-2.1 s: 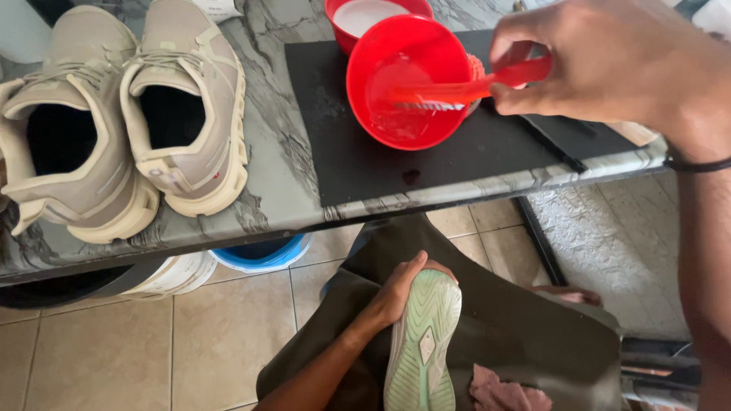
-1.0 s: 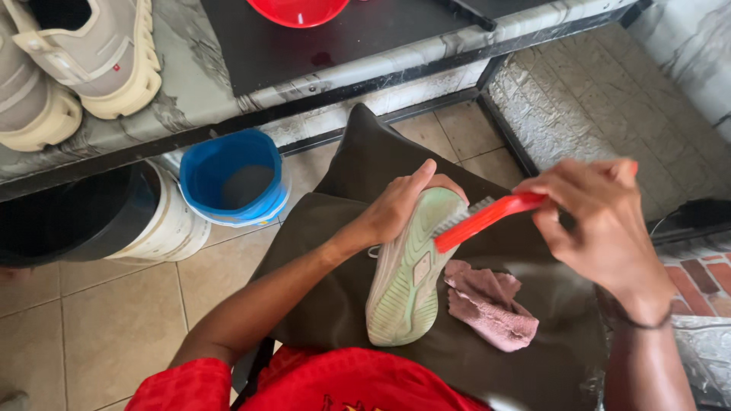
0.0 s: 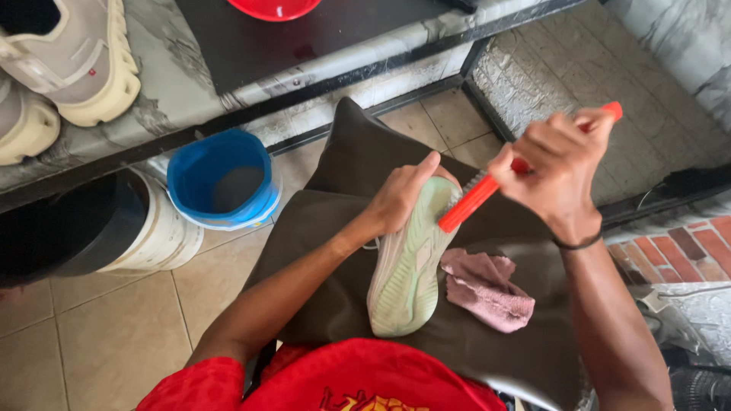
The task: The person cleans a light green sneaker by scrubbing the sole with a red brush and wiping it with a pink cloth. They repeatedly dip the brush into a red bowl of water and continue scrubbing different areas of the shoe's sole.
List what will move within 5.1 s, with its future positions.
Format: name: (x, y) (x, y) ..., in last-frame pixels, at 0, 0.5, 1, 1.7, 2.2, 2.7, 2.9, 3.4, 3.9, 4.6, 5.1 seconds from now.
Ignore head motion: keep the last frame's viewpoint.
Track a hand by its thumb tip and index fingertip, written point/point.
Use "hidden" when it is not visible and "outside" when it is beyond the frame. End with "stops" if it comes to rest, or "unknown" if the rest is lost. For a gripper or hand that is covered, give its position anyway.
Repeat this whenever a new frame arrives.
light green sneaker: (411, 258) (415, 261) (415, 261) (392, 133) (359, 130) (390, 166) (385, 154) (411, 170) (414, 168) (442, 192) (425, 166)
red scrub brush: (520, 168) (518, 182) (508, 177) (567, 244) (466, 241) (457, 217) (448, 238) (451, 220) (463, 208) (479, 220) (449, 244)
left hand: (434, 156)/(464, 187) (444, 162)/(461, 197) (434, 158)/(452, 191) (289, 51)/(378, 39) (280, 92)/(363, 67) (340, 104)/(408, 99) (324, 91)/(392, 87) (398, 153)/(422, 111) (395, 141)/(429, 120) (415, 134)/(457, 137) (390, 112)/(435, 113)
right hand: (493, 169)/(502, 190) (499, 176)/(506, 192) (494, 178)/(503, 196) (553, 281)/(561, 273) (473, 272)/(472, 241) (453, 253)/(457, 239) (450, 269)/(450, 248) (447, 256)/(450, 244) (455, 256)/(461, 253) (465, 255)/(470, 249) (453, 266)/(453, 257)

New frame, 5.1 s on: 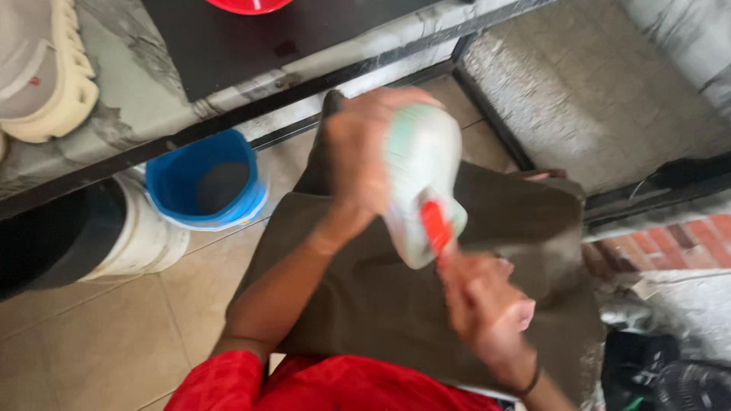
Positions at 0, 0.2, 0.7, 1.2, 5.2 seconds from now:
light green sneaker: (420, 183) (414, 179) (379, 171) (408, 223) (445, 271)
red scrub brush: (445, 253) (453, 244) (533, 214) (533, 251) (560, 154)
left hand: (378, 126)/(429, 122) (368, 141)/(413, 116) (252, 99)/(322, 68) (406, 113)/(451, 136) (481, 181)/(484, 204)
right hand: (450, 278)/(451, 268) (453, 279)/(458, 255) (528, 240)/(524, 228) (519, 254)/(505, 270) (519, 176)/(529, 185)

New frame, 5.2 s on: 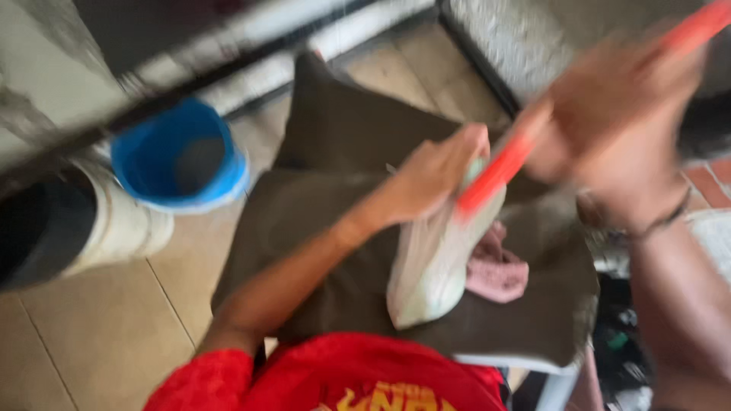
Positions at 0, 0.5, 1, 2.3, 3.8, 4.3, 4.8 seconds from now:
light green sneaker: (439, 245) (439, 244) (427, 256) (433, 247) (428, 241) (433, 242) (437, 238)
red scrub brush: (571, 108) (572, 126) (512, 178) (517, 190) (497, 193) (538, 179) (589, 144)
left hand: (478, 144)/(481, 169) (472, 138)/(484, 169) (480, 167)/(480, 172) (474, 150)/(484, 171) (459, 149)/(466, 163) (461, 145)/(467, 165) (467, 151)/(473, 166)
right hand: (522, 137)/(533, 146) (610, 87)/(570, 171) (485, 165)/(511, 196) (600, 135)/(548, 179) (507, 176)/(514, 202) (488, 213)/(503, 228) (643, 141)/(597, 146)

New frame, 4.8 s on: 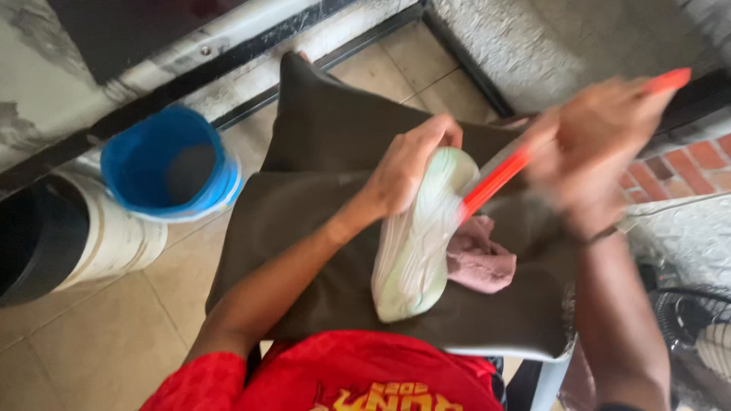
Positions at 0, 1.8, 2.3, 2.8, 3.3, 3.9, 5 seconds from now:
light green sneaker: (420, 236) (434, 259) (431, 270) (424, 243) (418, 237) (417, 239) (405, 228)
red scrub brush: (560, 139) (559, 113) (539, 159) (560, 120) (530, 162) (546, 164) (564, 160)
left hand: (442, 151)/(450, 165) (458, 160)/(492, 195) (463, 174)/(477, 194) (434, 128)/(454, 169) (429, 126)/(451, 168) (427, 128)/(448, 166) (399, 108)/(427, 139)
right hand: (609, 134)/(567, 141) (526, 89)/(559, 145) (541, 122)/(566, 159) (546, 132)/(539, 161) (495, 185)/(501, 195) (525, 165)/(540, 186) (596, 126)/(580, 173)

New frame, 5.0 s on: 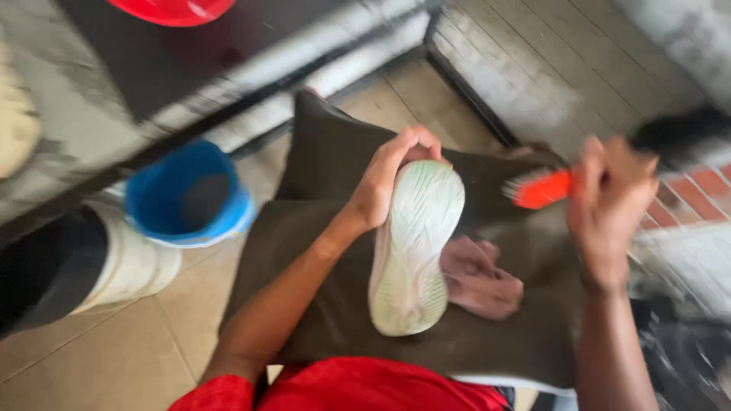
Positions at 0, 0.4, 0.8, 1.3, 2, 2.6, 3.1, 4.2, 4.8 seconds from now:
light green sneaker: (413, 248) (409, 176) (467, 183) (458, 246) (429, 243) (404, 240) (398, 243) (413, 257) (418, 255)
red scrub brush: (569, 183) (524, 207) (548, 216) (552, 206) (543, 205) (550, 199) (438, 235) (482, 204) (466, 225)
left hand: (406, 136)/(434, 163) (268, 139)/(314, 109) (324, 166)/(371, 127) (440, 152)/(472, 157) (455, 174)/(468, 174) (376, 225)/(387, 192) (367, 240)/(386, 199) (401, 259)/(417, 215) (407, 263)/(423, 217)
right hand: (598, 150)/(586, 194) (540, 227)/(508, 216) (563, 214)/(532, 211) (554, 214)/(525, 213) (560, 215)/(505, 228) (558, 158)/(575, 202) (453, 199)/(454, 224) (494, 184)/(488, 199) (481, 191)/(481, 219)

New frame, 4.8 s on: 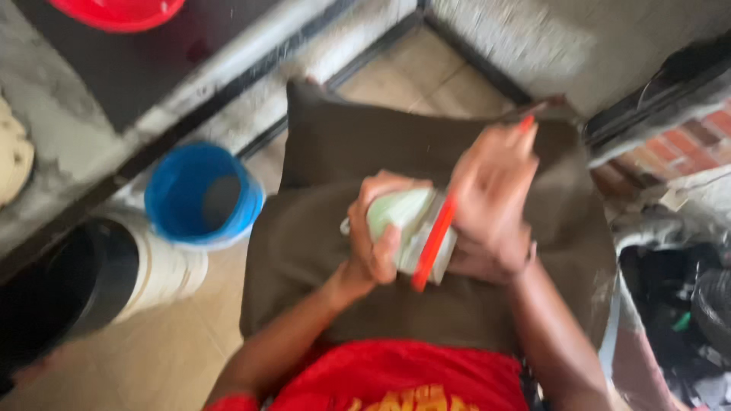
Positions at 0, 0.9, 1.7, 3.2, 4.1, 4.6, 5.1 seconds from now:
light green sneaker: (409, 233) (410, 229) (411, 239) (406, 222) (386, 215) (381, 209) (401, 213)
red scrub brush: (463, 196) (479, 174) (483, 166) (472, 179) (476, 165) (461, 209) (433, 203)
left hand: (396, 242)/(413, 194) (395, 247)/(410, 197) (397, 255)/(410, 205) (379, 242)/(395, 195) (343, 191)/(375, 158) (353, 140)/(384, 138) (378, 122)/(416, 134)
right hand: (474, 158)/(478, 188) (485, 155)/(491, 176) (480, 143)/(482, 174) (470, 158)/(476, 185) (488, 140)/(488, 166) (483, 255)/(476, 208) (453, 249)/(441, 219)

